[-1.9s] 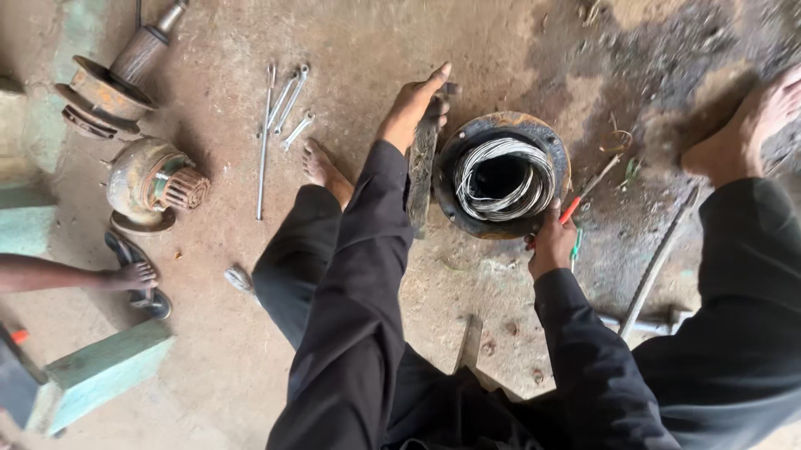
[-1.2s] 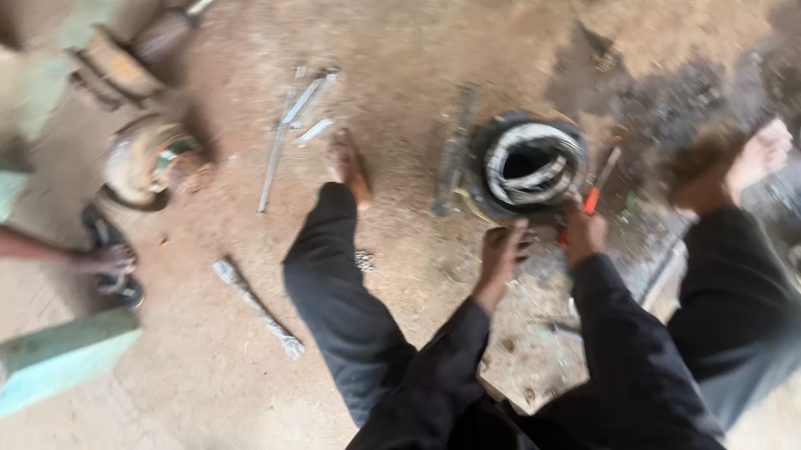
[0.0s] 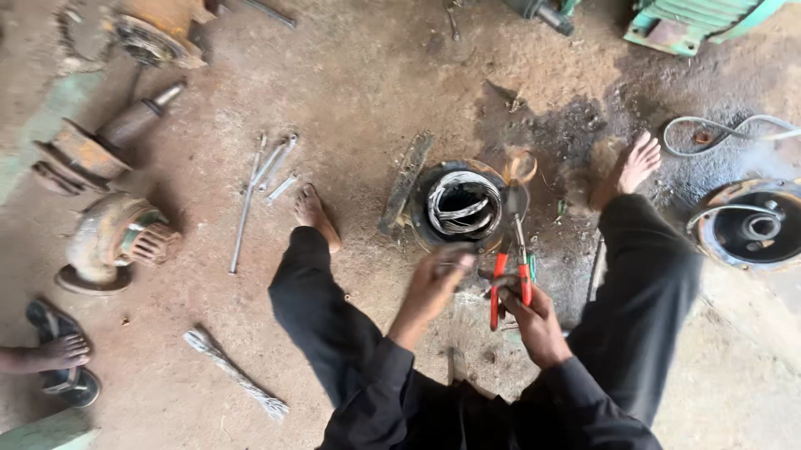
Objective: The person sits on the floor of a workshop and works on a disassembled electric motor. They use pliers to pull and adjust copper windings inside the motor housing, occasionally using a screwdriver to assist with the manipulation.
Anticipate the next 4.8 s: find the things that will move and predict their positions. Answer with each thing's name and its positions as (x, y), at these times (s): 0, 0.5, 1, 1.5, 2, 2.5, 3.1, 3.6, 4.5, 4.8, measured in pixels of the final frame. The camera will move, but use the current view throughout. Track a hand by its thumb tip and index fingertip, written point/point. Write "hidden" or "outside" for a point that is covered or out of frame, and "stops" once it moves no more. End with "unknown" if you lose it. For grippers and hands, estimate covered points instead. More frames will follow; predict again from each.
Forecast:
red-handled cutting pliers: (516, 246) (461, 251) (472, 281) (464, 290) (485, 290) (553, 214) (529, 200) (506, 234) (489, 229) (486, 213)
left hand: (466, 267)/(469, 259) (464, 270)/(470, 263) (468, 312)/(451, 318) (455, 306)/(444, 329) (455, 310)/(448, 333) (452, 229)/(449, 218) (466, 216)/(464, 214) (464, 213)/(466, 210) (462, 208)/(468, 187) (469, 210)/(472, 189)
right hand: (503, 295)/(493, 278) (479, 293)/(480, 288) (493, 311)/(502, 313) (501, 271)/(493, 235) (547, 310)/(524, 264) (553, 270)/(536, 252) (545, 254)/(528, 255) (532, 275)/(528, 284) (540, 264)/(531, 257) (524, 226)/(528, 232)

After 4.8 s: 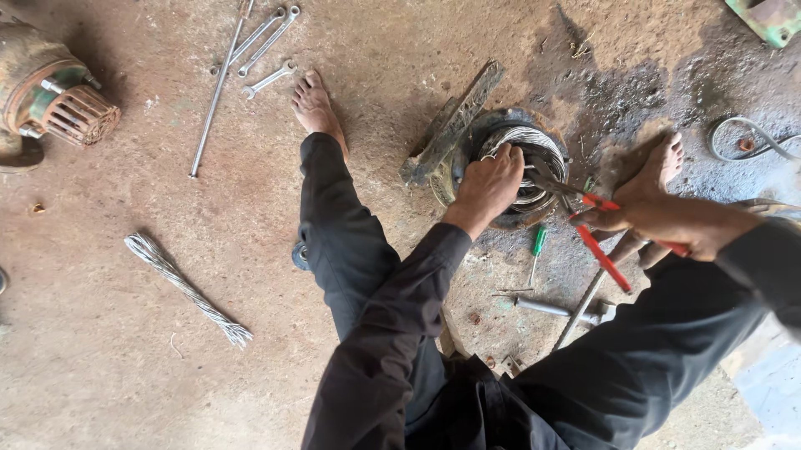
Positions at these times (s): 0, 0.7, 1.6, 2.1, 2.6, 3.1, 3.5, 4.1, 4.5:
red-handled cutting pliers: (581, 207) (534, 206) (546, 206) (542, 203) (603, 198) (623, 207) (641, 207) (656, 213) (638, 218)
left hand: (505, 170)/(515, 145) (510, 180)/(498, 184) (570, 227)/(556, 245) (562, 232)/(546, 239) (523, 184)/(513, 156) (456, 168)/(443, 168) (500, 178)/(476, 151) (587, 188)/(570, 136) (488, 183)/(486, 168)
right hand: (589, 218)/(581, 220) (545, 238)/(526, 233) (547, 250)/(540, 256) (531, 246)/(530, 251) (575, 244)/(572, 226) (584, 242)/(580, 234) (597, 245)/(591, 232) (612, 248)/(604, 233) (598, 254)/(587, 244)

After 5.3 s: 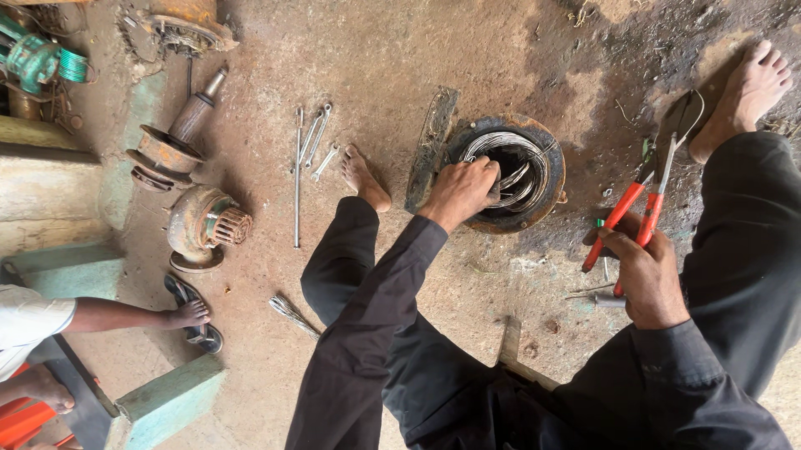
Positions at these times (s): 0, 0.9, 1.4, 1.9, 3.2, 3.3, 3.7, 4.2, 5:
red-handled cutting pliers: (652, 184) (574, 210) (558, 222) (575, 205) (550, 207) (553, 203) (563, 197) (571, 199) (563, 194)
left hand: (495, 195)/(490, 170) (467, 170)/(475, 161) (530, 243)/(536, 222) (561, 216)/(582, 218) (519, 195)/(486, 151) (512, 195)/(480, 160) (576, 222)/(587, 229) (591, 223)/(591, 230) (592, 201)/(593, 220)
right hand: (609, 232)/(597, 221) (575, 262)/(567, 245) (577, 276)/(563, 260) (603, 219)/(601, 220) (549, 246)/(552, 234) (551, 244)/(554, 238) (578, 236)/(572, 246) (590, 236)/(589, 251) (580, 229)/(580, 228)

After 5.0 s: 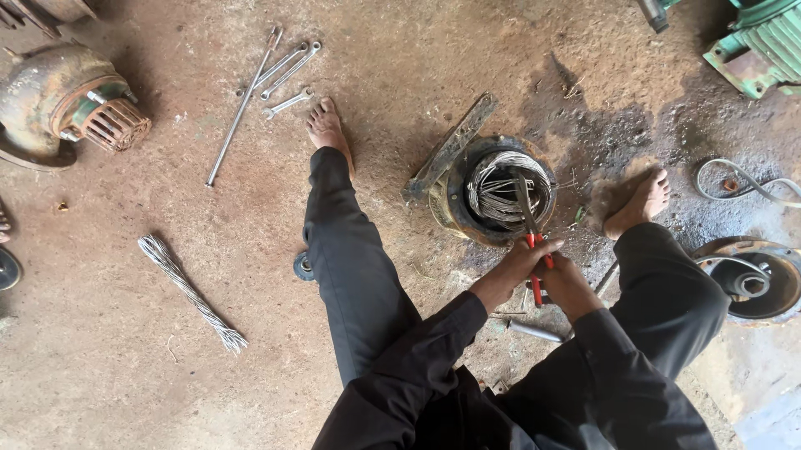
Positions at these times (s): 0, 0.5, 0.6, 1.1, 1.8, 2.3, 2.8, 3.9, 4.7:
red-handled cutting pliers: (531, 229) (536, 224) (536, 226) (528, 230) (521, 230) (528, 227) (590, 235) (613, 242) (642, 245)
left hand: (558, 242)/(549, 258) (563, 239)/(551, 254) (563, 242)/(550, 260) (547, 252)/(531, 264) (503, 198)/(499, 190) (504, 210)/(497, 194) (466, 183)/(450, 181) (549, 224)/(520, 172) (543, 229)/(556, 201)
right hand: (534, 262)/(529, 261) (536, 261)/(522, 268) (539, 261)/(526, 269) (530, 257)/(521, 269) (519, 250)/(520, 270) (524, 254)/(516, 262) (568, 259)/(557, 263) (588, 261)/(571, 262) (610, 259)/(593, 251)

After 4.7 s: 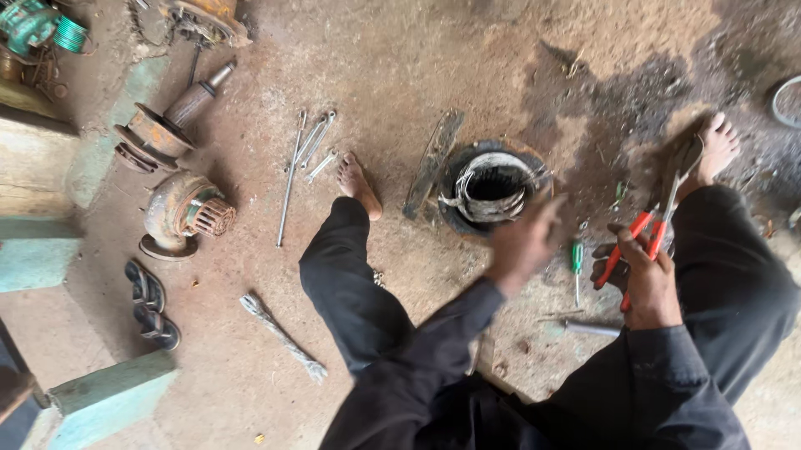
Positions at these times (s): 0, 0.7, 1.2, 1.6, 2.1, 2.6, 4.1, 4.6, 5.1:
red-handled cutting pliers: (661, 210) (632, 209) (614, 216) (555, 236) (558, 254) (554, 249) (540, 242) (556, 218) (548, 227)
left hand: (551, 218)/(553, 187) (493, 204)/(488, 205) (479, 190)/(477, 181) (486, 183)/(486, 180) (510, 233)/(510, 230) (492, 203)/(496, 189) (499, 207)/(500, 189) (545, 230)/(568, 240) (555, 226)/(558, 261)
right hand: (625, 233)/(610, 229) (605, 233)/(592, 232) (591, 244)/(578, 245) (551, 273)/(546, 278) (560, 290)/(551, 276) (559, 288)/(551, 283) (548, 282)/(542, 276) (556, 238)/(566, 235) (566, 260)/(564, 249)

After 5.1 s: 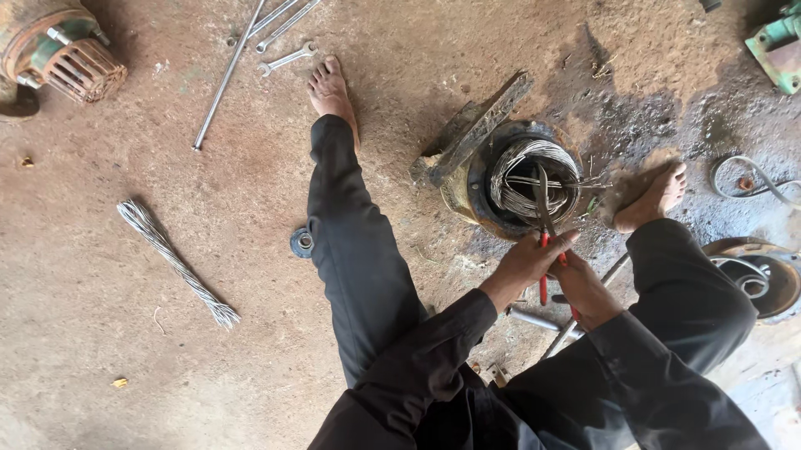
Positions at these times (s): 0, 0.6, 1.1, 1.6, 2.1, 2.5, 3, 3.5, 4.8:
round motor housing with wire windings: (516, 179) (516, 179) (516, 179) (517, 178) (517, 179) (514, 178) (515, 179) (516, 178) (492, 150)
left hand: (571, 235)/(552, 265) (564, 241)/(541, 255) (558, 249)/(538, 254) (522, 180)/(527, 154) (520, 181)/(523, 172) (520, 179)/(520, 175) (519, 178)/(519, 168) (518, 182)/(522, 171) (519, 154)/(509, 150)
right hand: (549, 262)/(542, 249) (533, 272)/(522, 276) (520, 267)/(520, 275) (525, 261)/(522, 269) (534, 271)/(531, 261) (546, 273)/(536, 269) (549, 267)/(534, 273) (541, 252)/(527, 259) unknown

